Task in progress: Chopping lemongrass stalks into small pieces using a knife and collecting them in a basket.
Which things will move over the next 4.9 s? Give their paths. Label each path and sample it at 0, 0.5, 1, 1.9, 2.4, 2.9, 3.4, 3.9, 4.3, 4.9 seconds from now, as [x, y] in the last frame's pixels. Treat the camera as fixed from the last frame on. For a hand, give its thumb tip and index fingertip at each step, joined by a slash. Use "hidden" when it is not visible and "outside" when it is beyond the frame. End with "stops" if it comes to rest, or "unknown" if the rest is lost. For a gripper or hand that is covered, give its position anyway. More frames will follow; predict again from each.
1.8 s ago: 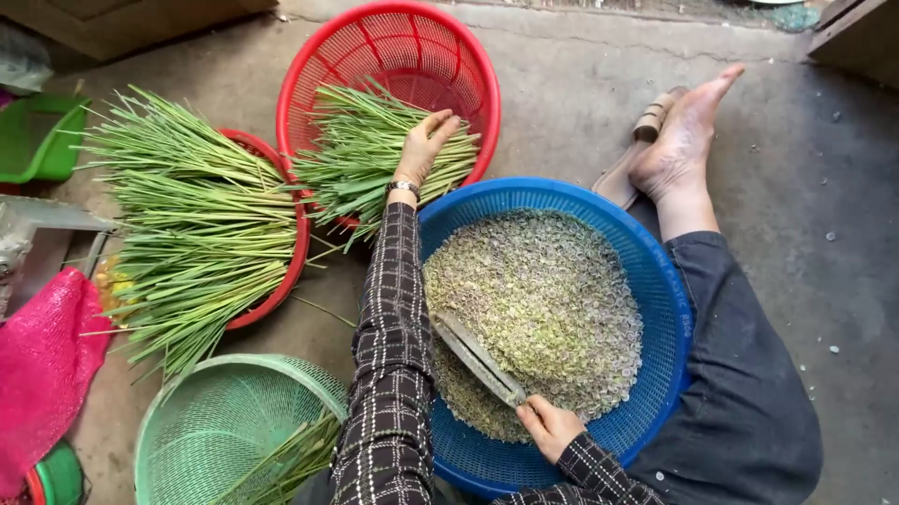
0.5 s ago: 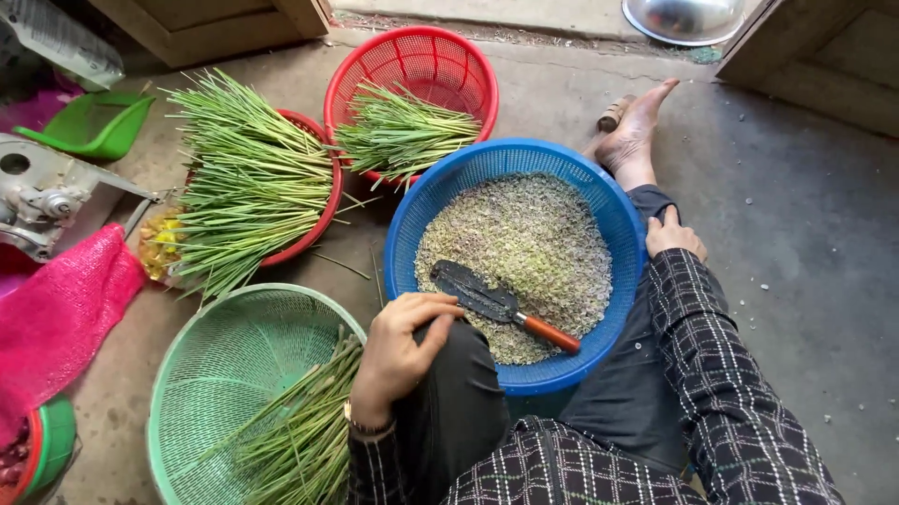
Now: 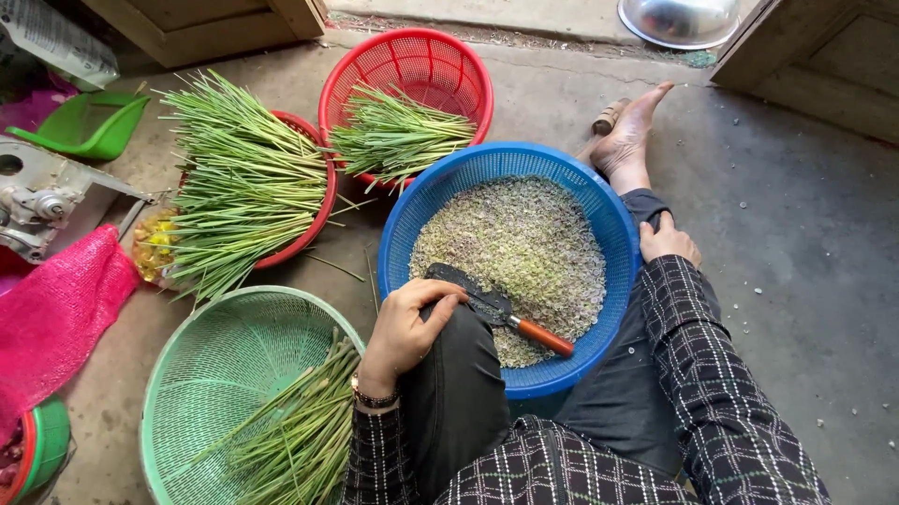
bundle of lemongrass stalks: hidden hidden [264, 405] [286, 402] [291, 401] [313, 408] [317, 404] [321, 393] [300, 391] [210, 405]
left hand: [452, 294]/[464, 299] [428, 327]/[427, 288] [342, 399]/[338, 382] [308, 381]/[309, 379] [322, 394]/[303, 372] [342, 393]/[333, 383] [353, 382]/[341, 368] [349, 363]/[339, 366] [326, 371]/[315, 358] [240, 379]/[230, 365]

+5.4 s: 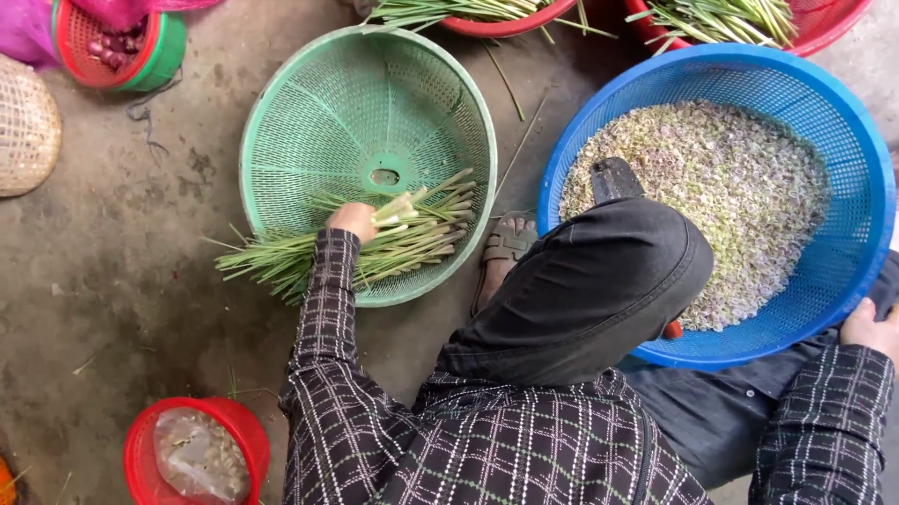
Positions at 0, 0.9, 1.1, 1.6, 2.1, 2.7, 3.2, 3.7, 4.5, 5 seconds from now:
bundle of lemongrass stalks: [337, 231] [305, 164] [327, 175] [366, 145] [390, 169] [346, 118] [341, 130] [535, 142] [767, 295] [837, 290]
left hand: [372, 232]/[372, 224] [359, 168]/[352, 176] [358, 169]/[358, 149] [397, 150]/[401, 148] [396, 186]/[407, 152] [389, 150]/[373, 150] [384, 138]/[381, 133] [534, 142]/[553, 114] outside [816, 287]/[832, 286]
right hand: [871, 300]/outside [867, 294]/[896, 299] [862, 296]/[889, 301] [870, 306]/[898, 311] [861, 311]/[891, 315] [870, 310]/outside [863, 322]/[896, 327] [574, 141]/[597, 103] [745, 257]/[786, 267] [889, 293]/outside

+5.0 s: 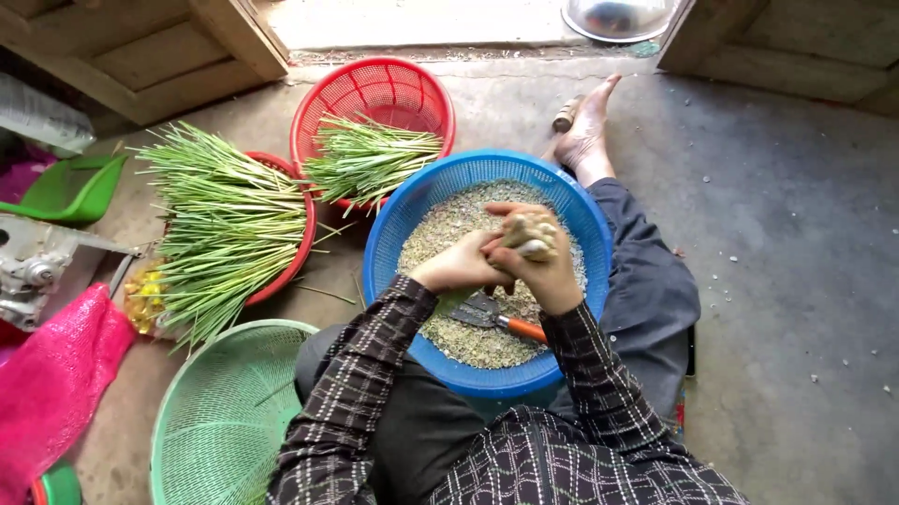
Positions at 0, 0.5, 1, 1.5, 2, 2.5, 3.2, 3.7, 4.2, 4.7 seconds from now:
knife with orange handle: [489, 317] [489, 317] [489, 317] [489, 317] [489, 317] [489, 317] [487, 316] [463, 314] [450, 291] [447, 288]
bundle of lemongrass stalks: [503, 255] [509, 264] [494, 293] [438, 254] [438, 268] [448, 280] [404, 302] [375, 328] [385, 344] [401, 349]
left hand: [513, 256]/[528, 245] [526, 276]/[527, 258] [539, 303]/[536, 296] [485, 239]/[489, 227] [485, 260]/[490, 252] [499, 260]/[496, 245] [450, 276]/[451, 266] [422, 297]/[417, 273] [423, 312]/[425, 303] [435, 313]/[434, 305]
right hand: [482, 250]/[503, 237] [530, 220]/[541, 240] [525, 239]/[534, 259] [649, 206]/[642, 171] [505, 238]/[504, 242] [500, 247]/[504, 249] [515, 333]/[528, 317] [481, 335]/[495, 333] [480, 326]/[479, 340] [472, 321]/[474, 334]

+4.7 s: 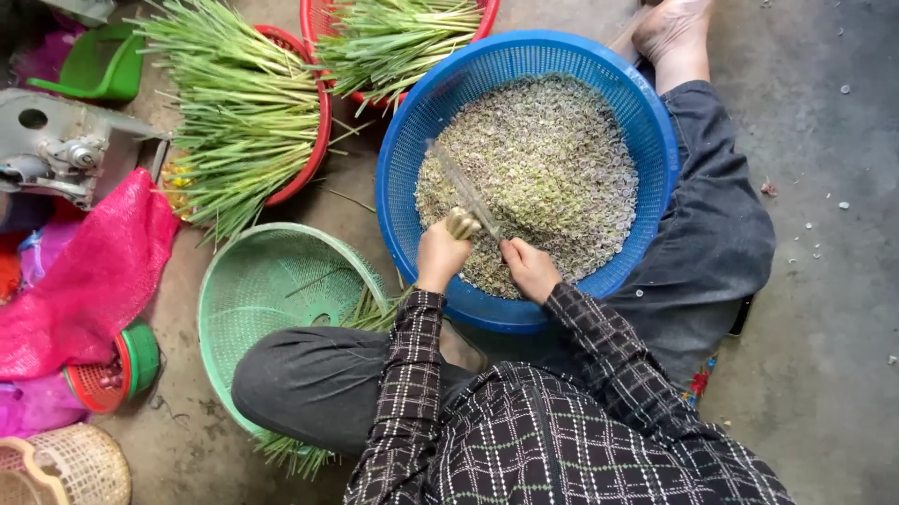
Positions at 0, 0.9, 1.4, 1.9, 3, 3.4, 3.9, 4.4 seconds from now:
knife with orange handle: [478, 208] [473, 209] [472, 204] [488, 184] [482, 201] [451, 221] stops
bundle of lemongrass stalks: [421, 272] [423, 276] [430, 288] [434, 286] [398, 259] [402, 284] [403, 288] [398, 282]
left hand: [459, 238]/[461, 227] [458, 244]/[459, 229] [469, 267]/[472, 252] [496, 292]/[481, 288] [436, 222]/[441, 204] [448, 245]/[449, 236] [442, 249]/[442, 242] [437, 243]/[437, 233]
right hand: [500, 250]/[502, 262] [498, 251]/[502, 262] [493, 244]/[493, 258] [473, 270]/[496, 238] [508, 244]/[503, 255] [483, 260]/[483, 268] [482, 257]/[480, 268] [480, 256]/[477, 265]

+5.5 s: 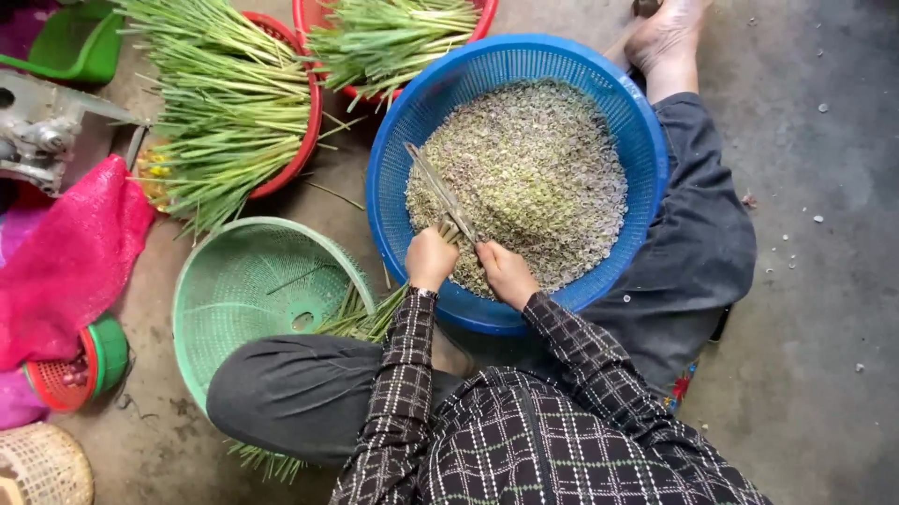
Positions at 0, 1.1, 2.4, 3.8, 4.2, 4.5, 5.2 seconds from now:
knife with orange handle: [451, 208] [450, 203] [466, 211] [459, 200] [479, 192] [481, 173] [465, 186]
bundle of lemongrass stalks: [410, 281] [413, 284] [399, 270] [424, 281] [430, 278] [427, 285] [431, 292]
left hand: [445, 243]/[449, 238] [452, 247]/[454, 238] [437, 232]/[440, 223] [455, 246]/[456, 237] [468, 250]/[472, 232] [486, 278]/[484, 265] [496, 279]/[480, 266]
right hand: [480, 245]/[478, 261] [485, 239]/[484, 250] [493, 248]/[493, 260] [491, 237]/[492, 251] [497, 231]/[498, 245] [484, 250]/[498, 228] [474, 253]/[491, 235]

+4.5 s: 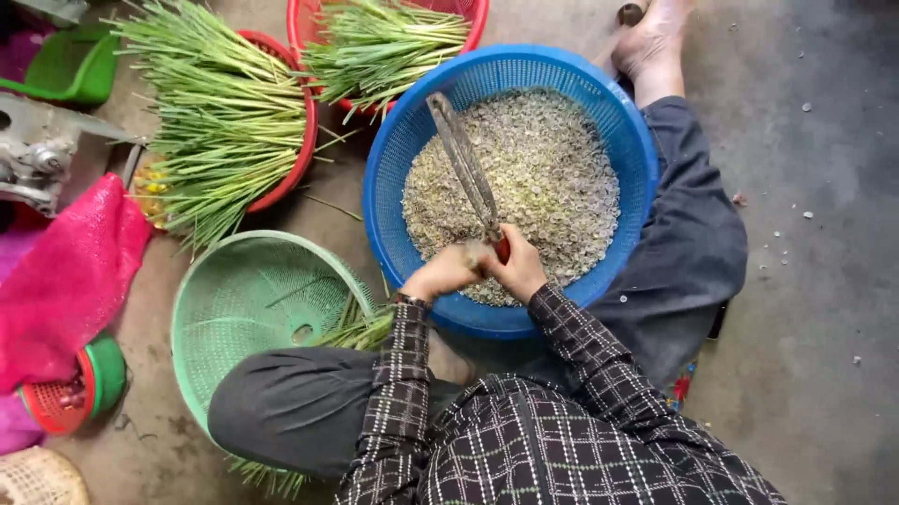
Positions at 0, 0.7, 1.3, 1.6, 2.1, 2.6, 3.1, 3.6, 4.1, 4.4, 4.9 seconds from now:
knife with orange handle: [472, 180] [457, 193] [463, 198] [457, 210] [436, 232] [440, 216] [442, 224] [456, 200] [465, 202] [479, 175] [486, 176]
bundle of lemongrass stalks: [421, 292] [426, 299] [403, 286] [412, 292] [395, 282] [402, 288] [396, 279] [414, 289] [415, 293] [422, 303] [424, 296]
left hand: [480, 283]/[478, 270] [490, 284]/[474, 272] [439, 256]/[443, 237] [442, 255]/[447, 237] [426, 245]/[427, 235] [438, 248]/[438, 242] [426, 243]/[426, 236] [448, 247]/[450, 237] [455, 253]/[455, 238] [478, 279]/[480, 272] [475, 281]/[467, 268]
right hand: [477, 256]/[490, 234] [468, 259]/[484, 240] [488, 250]/[487, 257] [480, 259]/[483, 266] [473, 273]/[479, 279] [472, 263]/[474, 270] [475, 267]/[477, 277] [484, 249]/[487, 259] [491, 242]/[492, 253] [464, 264]/[487, 241] [466, 254]/[487, 242]

